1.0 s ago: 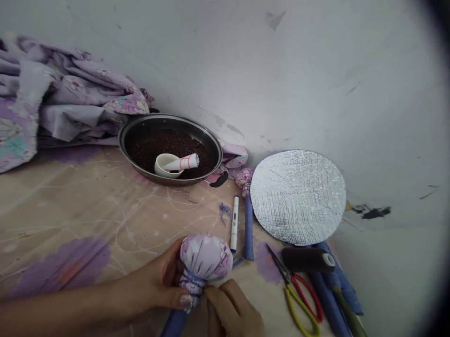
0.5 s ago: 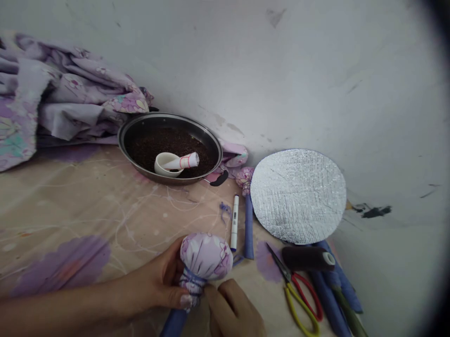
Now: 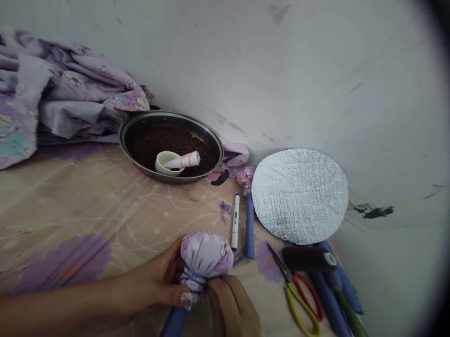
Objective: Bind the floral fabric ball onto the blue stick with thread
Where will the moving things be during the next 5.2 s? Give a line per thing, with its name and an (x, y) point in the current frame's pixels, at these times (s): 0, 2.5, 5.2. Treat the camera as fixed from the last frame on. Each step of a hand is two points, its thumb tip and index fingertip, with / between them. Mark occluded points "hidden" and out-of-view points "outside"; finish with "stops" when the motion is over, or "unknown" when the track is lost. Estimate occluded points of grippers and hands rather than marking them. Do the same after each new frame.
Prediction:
left hand: (185, 303)/(208, 244) (185, 297)/(208, 247) (191, 307)/(202, 237)

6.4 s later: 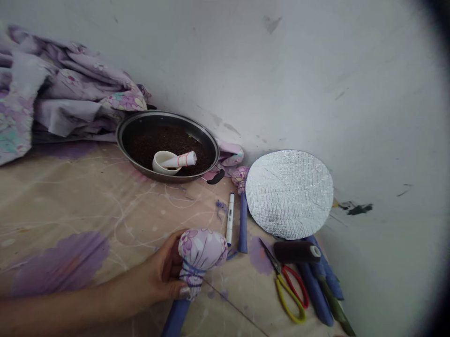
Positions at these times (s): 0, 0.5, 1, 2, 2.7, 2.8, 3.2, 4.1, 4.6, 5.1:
needle with dark thread: hidden hidden (205, 309) (201, 277) hidden hidden hidden (205, 283) hidden hidden

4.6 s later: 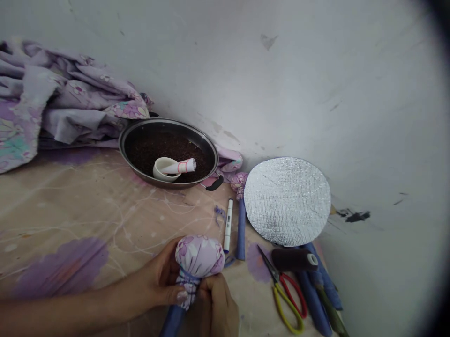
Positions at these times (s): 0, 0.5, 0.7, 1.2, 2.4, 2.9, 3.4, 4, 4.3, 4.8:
needle with dark thread: hidden hidden hidden hidden hidden hidden (209, 307) (199, 286) (198, 286) hidden

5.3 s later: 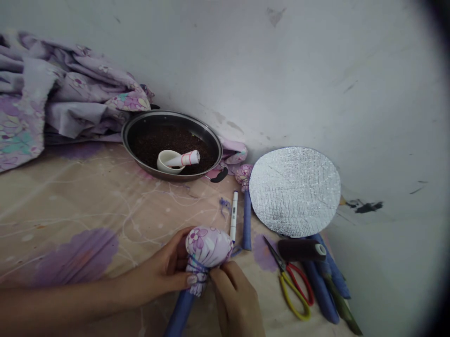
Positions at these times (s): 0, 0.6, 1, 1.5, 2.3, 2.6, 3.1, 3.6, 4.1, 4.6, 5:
right hand: (219, 276)/(205, 279) (219, 274)/(205, 273) (211, 269)/(206, 282) (217, 278)/(204, 271) (219, 278)/(207, 276) (221, 278)/(205, 274) (219, 273)/(207, 274) (219, 273)/(208, 275) (222, 272)/(208, 277) (222, 275)/(210, 274) (207, 283)/(195, 277)

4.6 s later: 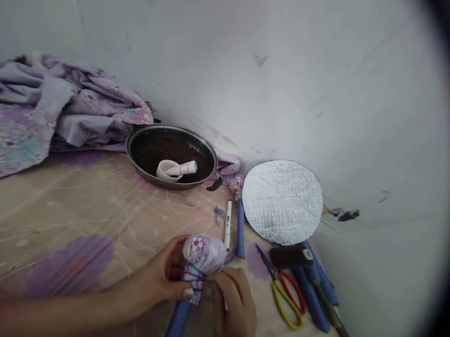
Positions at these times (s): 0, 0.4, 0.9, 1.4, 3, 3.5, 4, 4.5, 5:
left hand: (188, 293)/(198, 242) (194, 298)/(196, 244) (191, 297)/(196, 242) (196, 297)/(196, 243) (189, 291)/(197, 244) (189, 290)/(198, 243) (189, 291)/(200, 244) (188, 284)/(200, 242) (189, 280)/(199, 243)
right hand: (217, 280)/(205, 280) (204, 283)/(191, 283) (209, 283)/(200, 292) (204, 277)/(187, 285) unknown

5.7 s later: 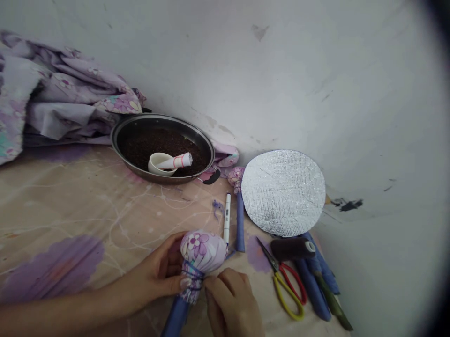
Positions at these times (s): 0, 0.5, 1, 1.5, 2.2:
right hand: (217, 285)/(200, 292) (218, 284)/(200, 292) (219, 285)/(200, 291) (219, 287)/(201, 290) (219, 279)/(201, 281)

